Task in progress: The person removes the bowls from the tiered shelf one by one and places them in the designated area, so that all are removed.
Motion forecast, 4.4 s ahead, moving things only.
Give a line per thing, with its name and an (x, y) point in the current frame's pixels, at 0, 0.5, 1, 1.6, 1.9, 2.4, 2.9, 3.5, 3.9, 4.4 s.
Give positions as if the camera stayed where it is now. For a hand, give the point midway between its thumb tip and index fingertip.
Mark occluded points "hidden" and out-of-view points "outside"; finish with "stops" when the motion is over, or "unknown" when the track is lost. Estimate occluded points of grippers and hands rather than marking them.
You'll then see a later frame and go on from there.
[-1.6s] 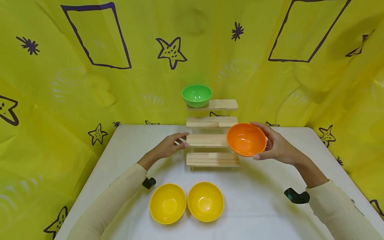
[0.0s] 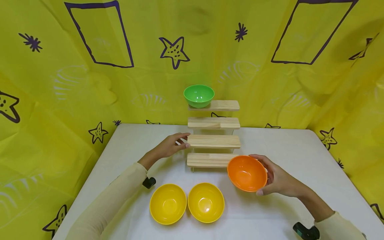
orange plastic bowl: (247, 173) (249, 185) (248, 195) (245, 200) (245, 202) stops
right hand: (256, 174) (258, 185) (256, 194) (253, 199) (253, 200) (252, 202) (254, 202) (255, 203) (260, 196) (260, 168)

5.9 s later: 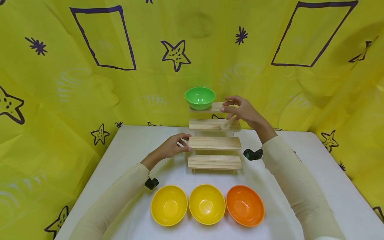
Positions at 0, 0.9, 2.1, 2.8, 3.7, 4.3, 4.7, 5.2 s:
green plastic bowl: (200, 98) (200, 98) (200, 99) (202, 101) (206, 105) (216, 114) (220, 123) (228, 131)
right hand: (226, 104) (211, 97) (207, 97) (208, 100) (213, 105) (223, 115) (228, 123) (235, 132)

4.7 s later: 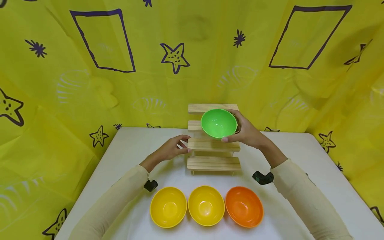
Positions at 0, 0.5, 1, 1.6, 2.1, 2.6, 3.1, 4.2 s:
green plastic bowl: (219, 124) (227, 132) (236, 142) (249, 156) (258, 165) (266, 175) (274, 185) (281, 201)
right hand: (226, 125) (234, 134) (244, 144) (257, 158) (267, 167) (275, 176) (284, 185) (290, 201)

